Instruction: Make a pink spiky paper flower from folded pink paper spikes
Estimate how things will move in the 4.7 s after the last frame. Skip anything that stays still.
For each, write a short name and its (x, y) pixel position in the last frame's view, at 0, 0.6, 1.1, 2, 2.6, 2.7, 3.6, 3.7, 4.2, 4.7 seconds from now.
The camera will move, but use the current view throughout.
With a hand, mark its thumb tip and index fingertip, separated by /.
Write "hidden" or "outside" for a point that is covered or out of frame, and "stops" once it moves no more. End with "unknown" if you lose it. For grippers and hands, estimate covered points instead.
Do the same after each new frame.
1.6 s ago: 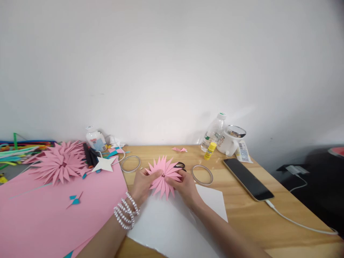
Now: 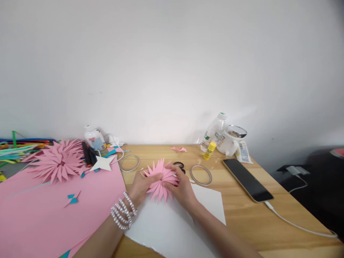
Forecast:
pink spiky paper flower: (161, 179) (160, 178) (166, 169) (163, 177) (164, 169) (164, 171) (163, 176) (164, 178) (165, 174) (165, 174)
left hand: (165, 175)/(163, 174) (159, 171)/(159, 170) (163, 171)/(163, 171) (164, 175)/(162, 174) (164, 173)/(161, 168) (163, 172)/(160, 165) (165, 178)/(163, 173) (167, 179)/(165, 174) (165, 175)/(163, 173) (165, 176)/(163, 173)
right hand: (164, 183)/(166, 169) (166, 177)/(165, 168) (175, 169)/(181, 157) (166, 178)/(167, 175) (170, 174)/(169, 167) (172, 171)/(172, 164) (168, 177)/(168, 175) (170, 175)/(169, 168) (172, 172)/(171, 169) (169, 174)/(169, 171)

